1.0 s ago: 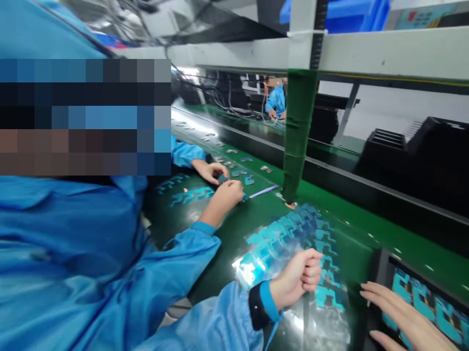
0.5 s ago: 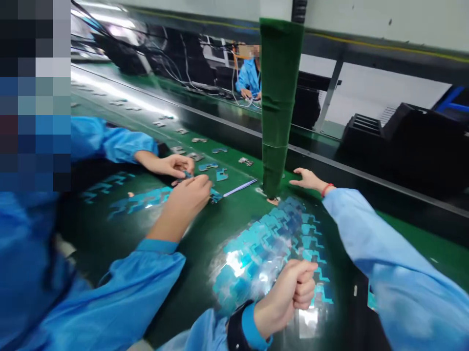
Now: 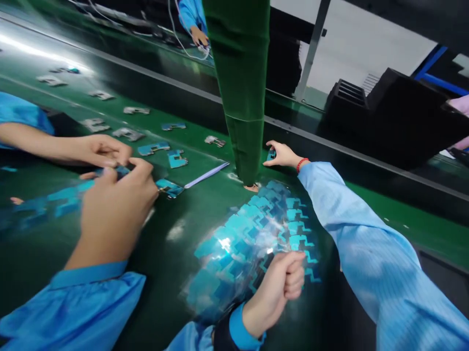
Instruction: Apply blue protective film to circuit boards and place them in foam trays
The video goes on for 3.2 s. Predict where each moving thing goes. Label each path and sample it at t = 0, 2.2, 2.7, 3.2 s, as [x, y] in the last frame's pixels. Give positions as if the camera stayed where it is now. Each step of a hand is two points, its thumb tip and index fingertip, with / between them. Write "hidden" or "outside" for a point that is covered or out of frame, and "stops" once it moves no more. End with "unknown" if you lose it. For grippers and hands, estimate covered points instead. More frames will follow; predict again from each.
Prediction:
circuit board with blue film: [271, 153] [352, 297] [350, 299] [356, 299]
right hand: [263, 164]/[264, 145] [348, 308]/[350, 285] [350, 313]/[350, 287] [357, 328]/[357, 301]

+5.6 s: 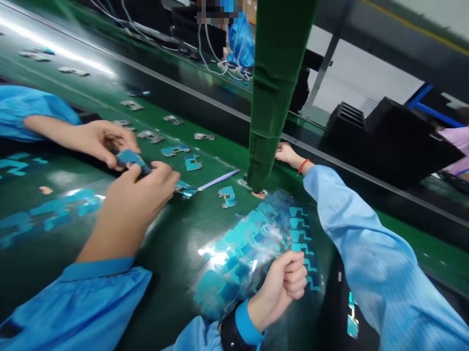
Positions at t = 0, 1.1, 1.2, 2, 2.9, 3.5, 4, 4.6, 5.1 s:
circuit board with blue film: hidden [382, 340] [381, 338] [378, 328] [382, 335] [376, 329] [372, 323] stops
circuit board with blue film: [227, 197] [227, 197] [227, 197] [227, 197] [227, 197] [227, 197] [227, 197] [228, 196] [242, 182]
left hand: [305, 254]/[283, 273] [299, 258]/[288, 267] [300, 259]/[286, 265] [300, 259]/[286, 266] [299, 257]/[281, 262] [299, 256]/[285, 265] [302, 240]/[295, 264] [309, 257]/[305, 276] [309, 252]/[310, 268]
right hand: [266, 149]/[267, 150] outside/[395, 347] outside/[386, 335] [383, 347]/[384, 326] outside/[386, 307] outside/[376, 335] [379, 318]/[367, 301] [231, 210]/[221, 190] [237, 191]/[245, 188]

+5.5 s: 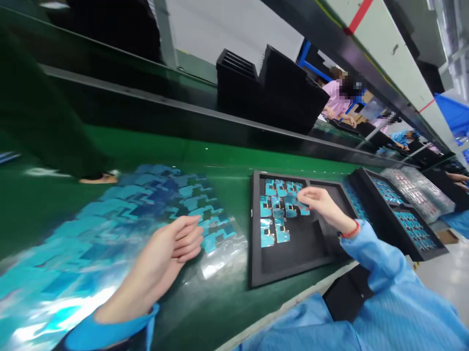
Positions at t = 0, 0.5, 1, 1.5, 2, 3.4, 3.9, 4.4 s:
circuit board with blue film: [292, 198] [298, 231] stops
circuit board with blue film: hidden hidden hidden outside outside [311, 225] [308, 231] [308, 226]
left hand: [199, 215]/[172, 240] [200, 216]/[171, 238] [204, 215]/[178, 240] [204, 210]/[183, 240] [197, 213]/[200, 225] unknown
right hand: [293, 198]/[294, 199] [303, 246]/[298, 237] [305, 241]/[296, 232] [157, 204]/[152, 208] outside [314, 223]/[308, 230] [307, 245]/[303, 223] [305, 235]/[300, 214]

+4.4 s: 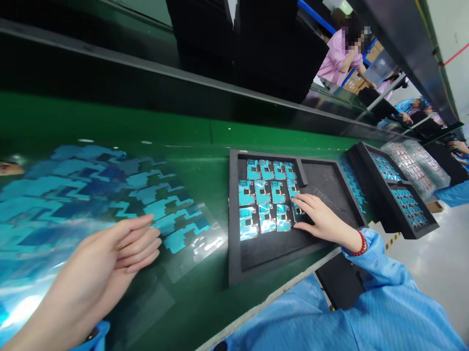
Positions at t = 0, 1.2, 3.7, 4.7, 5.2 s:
right hand: [295, 223]/[289, 200] [268, 179]/[262, 169] [285, 165]/[270, 167] [278, 184]/[279, 179] [292, 237]/[277, 191]

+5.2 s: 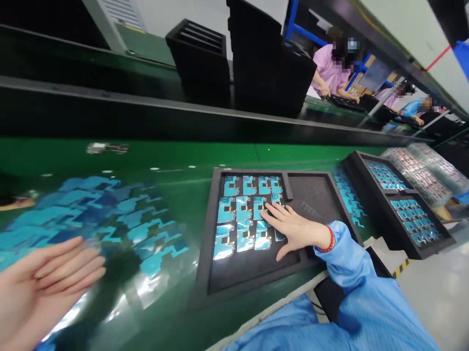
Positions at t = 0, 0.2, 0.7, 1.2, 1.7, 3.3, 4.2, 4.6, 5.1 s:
bare silver circuit board: [107, 148] [107, 148] [107, 148] [115, 150] [18, 247] outside [124, 289] [135, 261] [137, 261]
blue protective film piece: [163, 259] [163, 259] [163, 259] [163, 259] [163, 259] [127, 274] [207, 234] [202, 251] [205, 246]
right hand: [275, 259]/[261, 211] [274, 253]/[261, 210] [257, 257]/[239, 219] [125, 150]/[132, 146] [68, 246]/[106, 223] [130, 274]/[155, 291] [228, 234]/[222, 235] [228, 241]/[210, 243] [223, 241]/[223, 241]

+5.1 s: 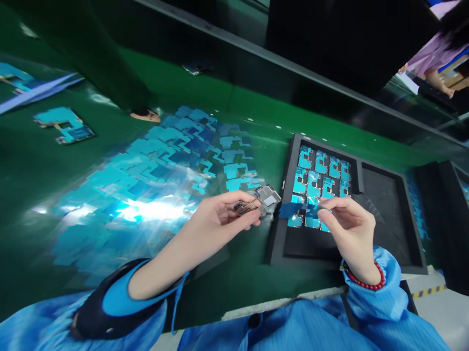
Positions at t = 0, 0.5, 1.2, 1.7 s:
bare silver circuit board: [260, 202] [249, 193] [270, 208] [279, 211]
blue protective film piece: [299, 209] [293, 215] [268, 229] [278, 220]
left hand: [269, 212]/[263, 211] [255, 196]/[251, 177] [278, 220]/[271, 198] [266, 216]/[271, 203]
right hand: [317, 211]/[322, 212] [312, 221]/[317, 221] [291, 233]/[295, 233] [300, 220]/[303, 219]

